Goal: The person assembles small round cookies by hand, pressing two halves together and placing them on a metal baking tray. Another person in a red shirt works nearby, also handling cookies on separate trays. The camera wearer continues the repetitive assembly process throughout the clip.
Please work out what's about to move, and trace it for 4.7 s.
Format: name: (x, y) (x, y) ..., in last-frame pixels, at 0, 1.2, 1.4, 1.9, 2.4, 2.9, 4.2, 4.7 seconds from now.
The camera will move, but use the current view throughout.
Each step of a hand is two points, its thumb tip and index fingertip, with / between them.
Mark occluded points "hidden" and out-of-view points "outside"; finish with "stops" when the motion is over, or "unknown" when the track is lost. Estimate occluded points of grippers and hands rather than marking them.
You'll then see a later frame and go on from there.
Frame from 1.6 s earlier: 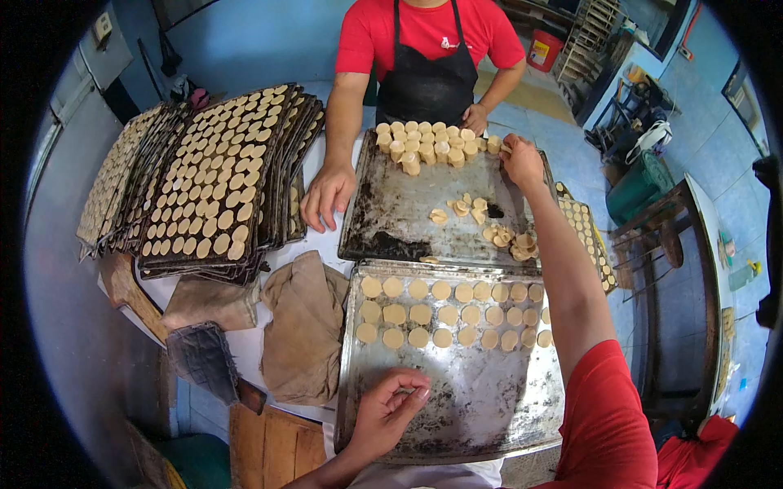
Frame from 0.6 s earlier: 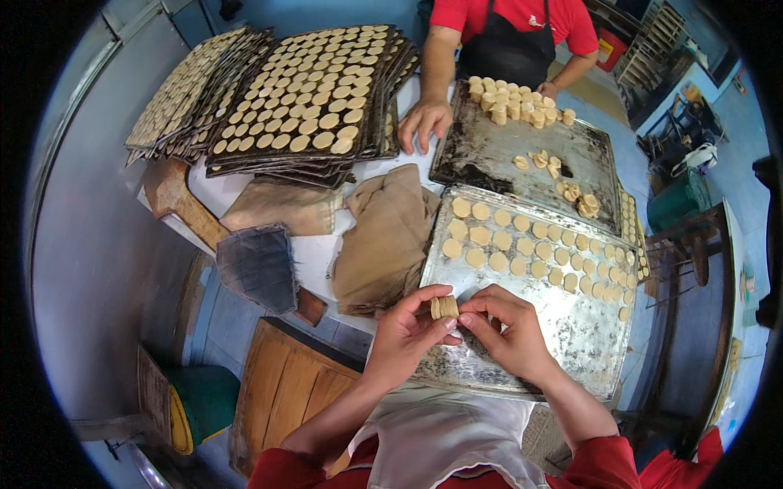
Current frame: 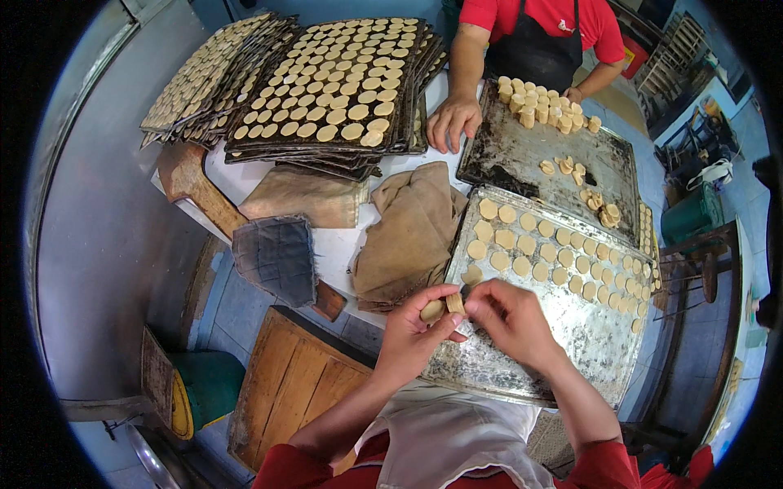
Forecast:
stack of dough rounds: (445, 307) (486, 315) (487, 316) (481, 312) (500, 315) (498, 322) (461, 328) (490, 325)
dough round: hidden hidden hidden (495, 307) (523, 289) stops
left hand: (457, 316)/(457, 288) (482, 325)/(481, 318) (482, 325)/(484, 319) (474, 320)/(477, 317) (486, 320)/(494, 321) (490, 323)/(496, 321) (412, 297)/(474, 279) (482, 336)/(483, 311)
right hand: (475, 304)/(478, 303) (505, 324)/(508, 321) (514, 312)/(517, 315) (508, 308)/(507, 307) (506, 326)/(512, 321) (542, 298)/(546, 297) (511, 319)/(509, 319) (498, 332)/(499, 331)

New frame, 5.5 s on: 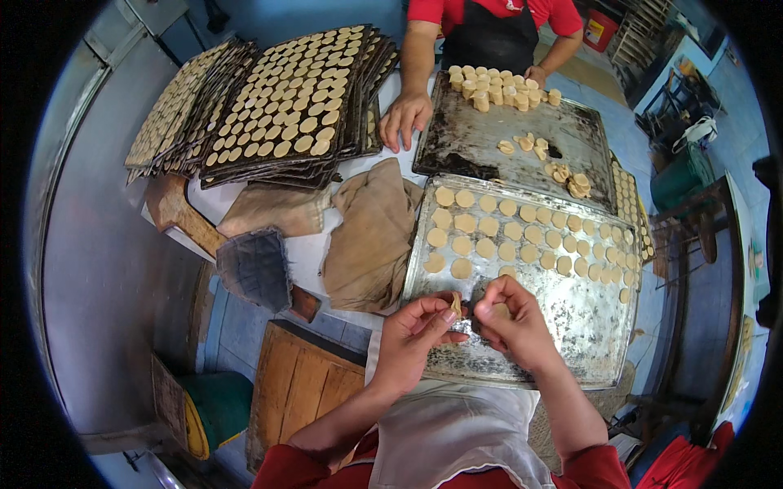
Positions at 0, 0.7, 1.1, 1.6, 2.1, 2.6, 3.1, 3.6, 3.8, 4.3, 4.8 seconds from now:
stack of dough rounds: (554, 97) (554, 97) (554, 97) (554, 97) (554, 97) (554, 97) (554, 97) (554, 97) (554, 97) (547, 98) (556, 243)
left hand: (445, 314)/(452, 309) (484, 326)/(498, 312) (492, 338)/(505, 326) (502, 326)/(506, 314) (504, 317)/(511, 313) (506, 321)/(506, 314) (490, 320)/(489, 312) (476, 315)/(479, 307) (477, 312)/(479, 304) (477, 311)/(478, 303) (501, 311)/(498, 277)
right hand: (482, 304)/(487, 307) (527, 292)/(529, 294) (545, 281)/(550, 284) (524, 294)/(526, 296) (517, 309)/(515, 312) (514, 307)/(505, 309) (559, 151)/(559, 156) (551, 112)/(551, 90) (550, 111)/(554, 98) (544, 114)/(543, 96) (534, 268)/(529, 237)

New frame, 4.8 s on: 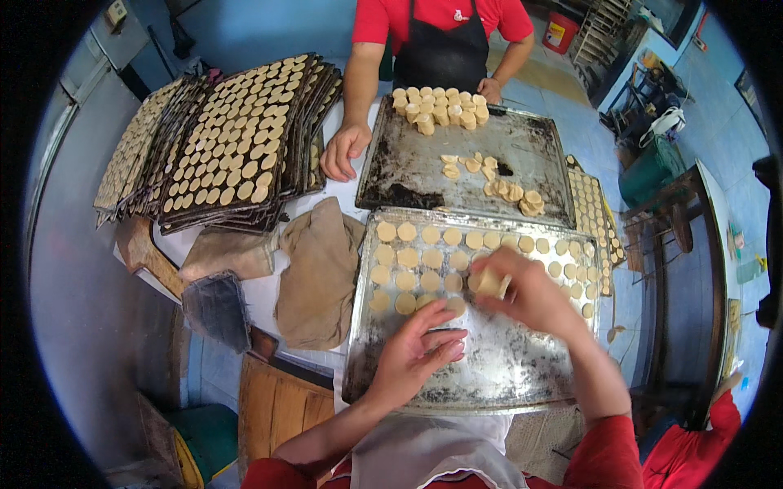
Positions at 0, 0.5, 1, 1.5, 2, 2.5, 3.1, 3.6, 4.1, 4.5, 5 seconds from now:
stack of dough rounds: (492, 282) (428, 351) (415, 351) (434, 352) (424, 357) (453, 360) (468, 347) (469, 345) (487, 338) (500, 338) (518, 340)
left hand: (451, 343)/(448, 308) (434, 355)/(438, 326) (434, 353)/(432, 325) (444, 354)/(447, 343) (441, 352)/(443, 350) (453, 351)/(461, 342) (462, 359)/(463, 323) (461, 353)/(461, 324) (478, 347)/(479, 320) (490, 346)/(491, 319) (501, 347)/(504, 322)
right hand: (484, 297)/(476, 266) (475, 324)/(477, 307) (446, 345)/(448, 337) (457, 346)/(460, 347) (453, 343)/(456, 344) (468, 343)/(474, 341) (478, 343)/(473, 344) (479, 345)/(479, 343) (496, 338)/(495, 334) (513, 324)/(521, 320) (526, 323)/(531, 322)

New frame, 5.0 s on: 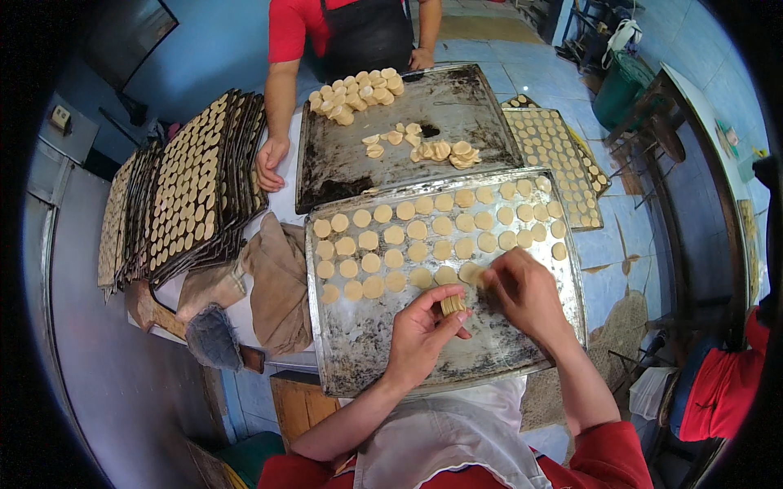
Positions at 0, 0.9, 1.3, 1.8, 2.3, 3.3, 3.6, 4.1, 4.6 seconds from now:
stack of dough rounds: (453, 304) (481, 299) (495, 303) (478, 312) (465, 320) (362, 341) (328, 341) (340, 332) (328, 333)
left hand: (463, 314)/(462, 286) (485, 310)/(487, 284) (496, 316)/(501, 288) (481, 325)/(484, 297) (468, 334)/(472, 307) (366, 355)/(361, 349) (330, 354)/(329, 350) (343, 346)/(341, 342) (331, 345)/(329, 340)
right hand: (487, 281)/(495, 279) (503, 293)/(507, 288) (515, 298)/(520, 296) (556, 255)/(560, 256) (569, 258)/(573, 254) (373, 348)/(380, 344) (350, 316)/(356, 315) (348, 329)/(355, 324) (349, 319)/(340, 303)

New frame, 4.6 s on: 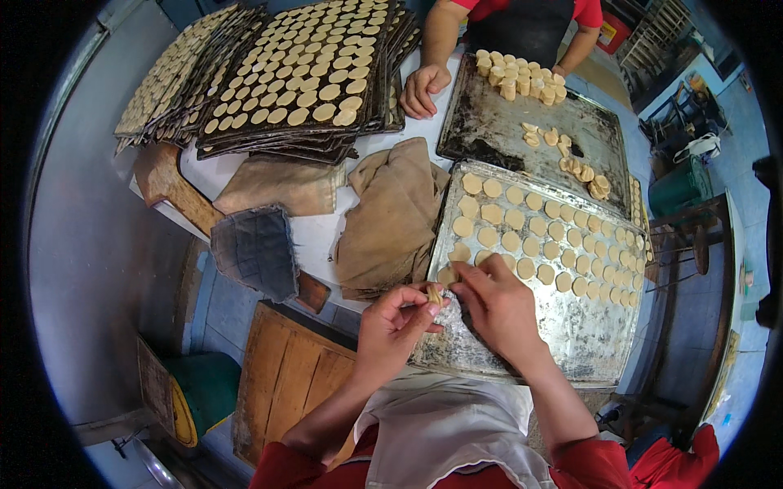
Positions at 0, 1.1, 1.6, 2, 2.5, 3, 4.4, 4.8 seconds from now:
stack of dough rounds: (434, 295) (446, 303) (478, 312) (479, 313) (505, 319) hidden hidden hidden
left hand: (432, 309)/(432, 303) (442, 316)/(443, 310) (471, 324)/(475, 320) (474, 322)/(481, 319) (499, 328)/(506, 322) (495, 304)/(491, 287) (506, 331)/(505, 325) (458, 306)/(462, 308)
right hand: (462, 288)/(460, 268) (501, 295)/(505, 293) (488, 323)/(489, 318) (524, 295)/(532, 301) (524, 325)/(524, 323) (557, 303)/(566, 313) (516, 339)/(519, 332) (511, 323)/(513, 317)

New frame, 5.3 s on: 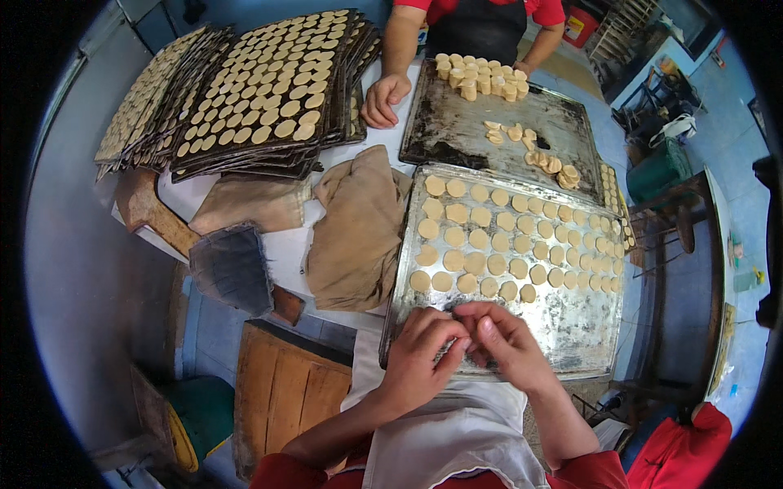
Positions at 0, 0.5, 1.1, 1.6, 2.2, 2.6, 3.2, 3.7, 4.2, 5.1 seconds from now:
stack of dough rounds: (521, 90) (521, 90) (515, 92) (522, 244) (511, 325) (512, 317) (504, 320) (506, 324) (522, 332) (522, 316)
left hand: (463, 338)/(458, 331) (445, 317)/(446, 299) (435, 326)/(442, 315) (480, 323)/(478, 286) (505, 338)/(508, 311) (513, 327)/(511, 307) (505, 325)/(506, 321) (511, 328)/(511, 326) (530, 337)/(534, 329) (518, 328)/(519, 301)
right hand: (479, 316)/(458, 314) (550, 148)/(538, 151) (512, 102)/(520, 85) (521, 263)/(520, 231) (520, 334)/(522, 335) (540, 309)/(540, 309) (546, 298)/(550, 302) (535, 322)/(532, 319) (553, 319)/(557, 315) (554, 309)/(554, 307)

